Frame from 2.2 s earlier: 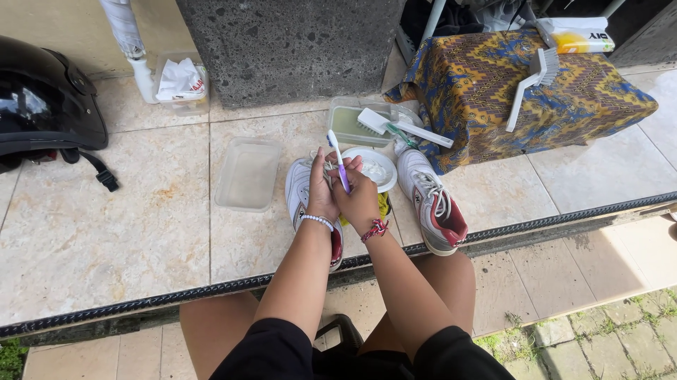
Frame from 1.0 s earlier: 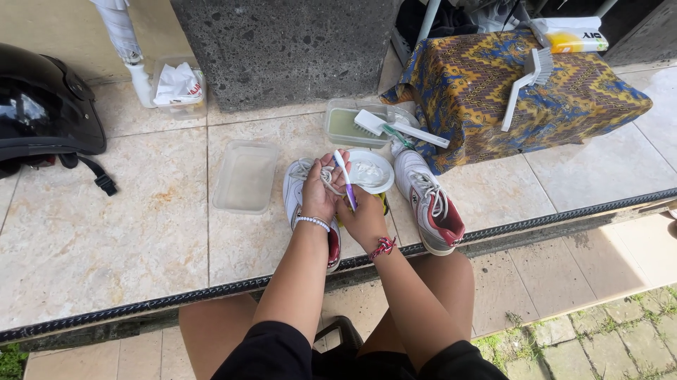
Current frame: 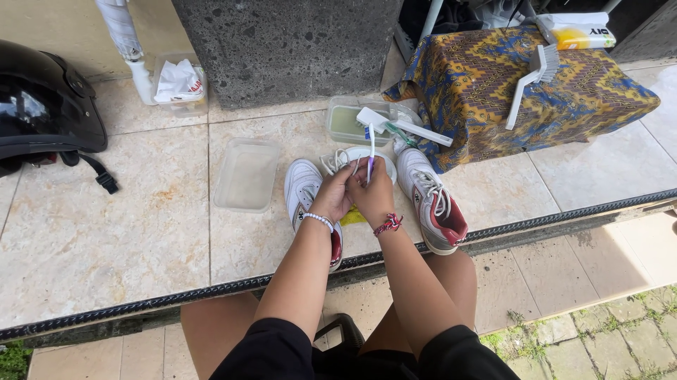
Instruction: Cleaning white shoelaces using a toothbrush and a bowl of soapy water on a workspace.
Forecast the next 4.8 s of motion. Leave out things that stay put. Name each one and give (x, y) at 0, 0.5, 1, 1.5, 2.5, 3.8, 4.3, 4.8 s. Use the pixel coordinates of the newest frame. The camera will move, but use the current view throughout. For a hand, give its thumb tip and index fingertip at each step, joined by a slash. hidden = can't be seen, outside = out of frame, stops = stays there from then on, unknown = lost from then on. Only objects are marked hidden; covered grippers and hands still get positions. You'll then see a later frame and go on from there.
purple and white toothbrush: (371, 156) (338, 185) (339, 190) (333, 199) (345, 180) (346, 167) (340, 181) (338, 179)
white shoelace: (338, 164) (326, 174) (328, 172) (326, 172) (337, 177) (340, 171) (332, 170) (333, 176)
left hand: (333, 160)/(342, 161) (322, 158)/(331, 154) (323, 160)/(333, 154) (322, 160)/(330, 154) (324, 153)/(334, 168) (340, 158)/(346, 160) (325, 162)/(334, 155) (328, 163)/(338, 154)
right hand: (352, 177)/(362, 166) (343, 195)/(335, 177) (344, 199)/(335, 185) (338, 210)/(328, 193) (349, 197)/(343, 167) (343, 180)/(332, 176) (349, 201)/(336, 178) (345, 193)/(333, 166)

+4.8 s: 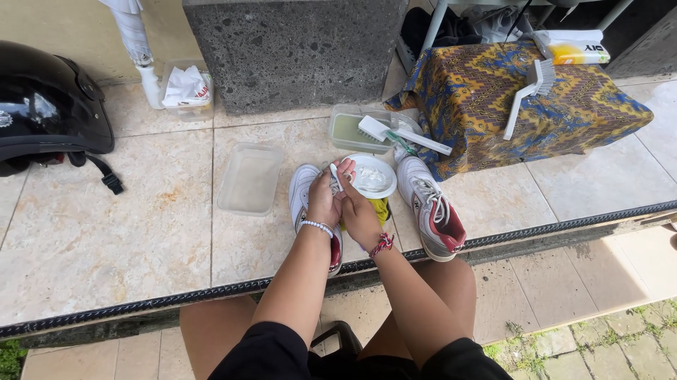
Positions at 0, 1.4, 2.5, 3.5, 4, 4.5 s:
purple and white toothbrush: (340, 185) (331, 199) (334, 184) (326, 198) (341, 212) (339, 229)
left hand: (330, 170)/(340, 161) (322, 171)/(328, 162) (323, 166)/(333, 158) (311, 173)/(322, 164) (316, 175)/(323, 174) (317, 175)/(326, 181)
right hand: (346, 199)/(335, 172) (338, 212)/(327, 196) (340, 191)/(329, 176) (334, 209)/(321, 186) (348, 224)/(336, 200) (338, 235)/(333, 205)

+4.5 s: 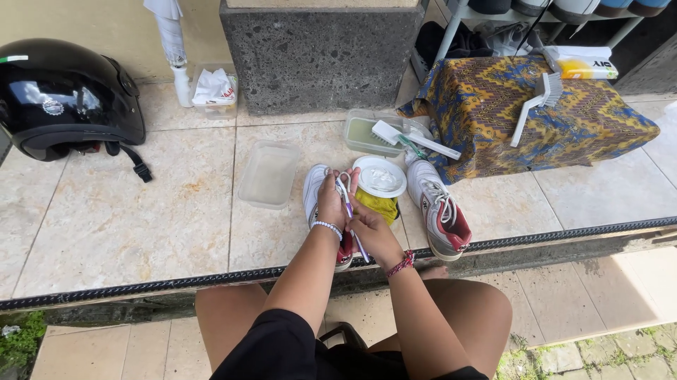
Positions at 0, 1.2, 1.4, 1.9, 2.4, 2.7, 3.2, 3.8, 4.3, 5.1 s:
purple and white toothbrush: (351, 216) (343, 204) (344, 206) (343, 209) (343, 209) (342, 211) (341, 210) (339, 212) (338, 205) (337, 204)
left hand: (332, 168)/(340, 174) (329, 172)/(338, 171) (328, 171)/(336, 172) (327, 172)/(335, 173) (331, 168)/(337, 176) (322, 171)/(329, 179) stops
right hand: (350, 222)/(347, 194) (351, 221)/(342, 198) (354, 224)/(345, 203) (351, 227)/(342, 206) (352, 225)/(344, 203) (350, 224)/(339, 204) stops

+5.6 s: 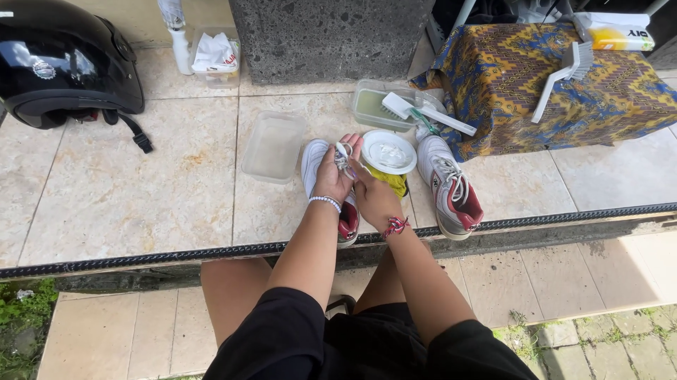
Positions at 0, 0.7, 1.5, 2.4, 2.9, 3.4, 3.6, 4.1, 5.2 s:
purple and white toothbrush: (349, 169) (351, 175) (364, 156) (350, 168) (353, 167) (356, 171) (366, 163) (361, 147) (365, 108)
left hand: (334, 144)/(350, 136) (330, 144)/(346, 134) (334, 140)/(347, 132) (336, 141)/(349, 132) (327, 142)/(341, 133) stops
right hand: (359, 184)/(348, 161) (361, 188)/(349, 169) (375, 171)/(369, 153) (361, 181)/(351, 162) (366, 181)/(356, 164) (364, 184)/(356, 173) (355, 184)/(364, 164) (360, 169)/(358, 162) (375, 130)/(371, 122)

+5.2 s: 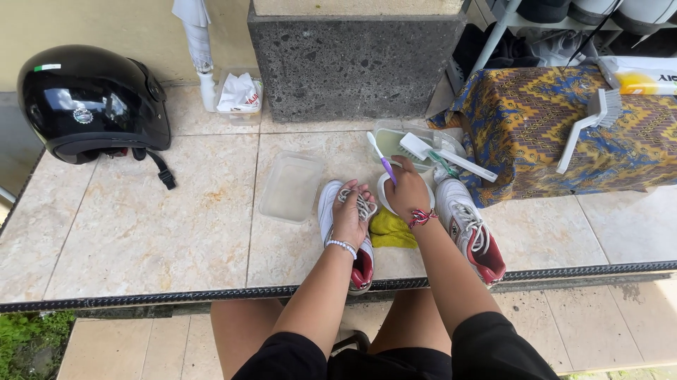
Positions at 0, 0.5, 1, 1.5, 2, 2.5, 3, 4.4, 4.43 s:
purple and white toothbrush: (383, 160) (382, 156) (377, 152) (380, 157) (380, 176) (405, 168) (374, 203) (370, 231) (371, 229)
clear tub of soapy water: (405, 145) (405, 145) (404, 144) (404, 148) (400, 159) stops
right hand: (393, 182)/(389, 173) (392, 178)/(388, 166) (387, 173)/(384, 162) (389, 178)/(388, 169) (391, 194)/(386, 188) (414, 181)/(406, 169) (390, 219)/(378, 202) (378, 246)/(367, 224) (381, 244)/(370, 221)

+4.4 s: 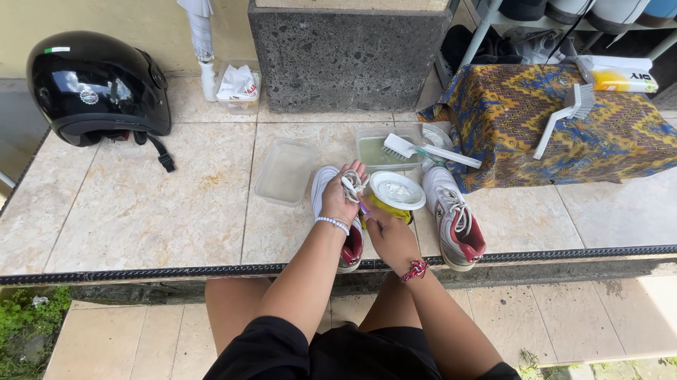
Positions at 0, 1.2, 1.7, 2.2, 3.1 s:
purple and white toothbrush: (360, 203) (354, 203) (371, 192) (369, 195) (351, 208)
white shoelace: (352, 185) (351, 185) (363, 195) (361, 189) (348, 186)
left hand: (348, 172)/(354, 164) (341, 176)/(348, 168) (358, 182)/(366, 172) (353, 177)/(360, 168) (338, 176)/(348, 166)
right hand: (368, 216)/(359, 196) (366, 216)/(355, 202) (380, 208)/(371, 187) (378, 208)/(369, 195) (363, 224)/(349, 209)

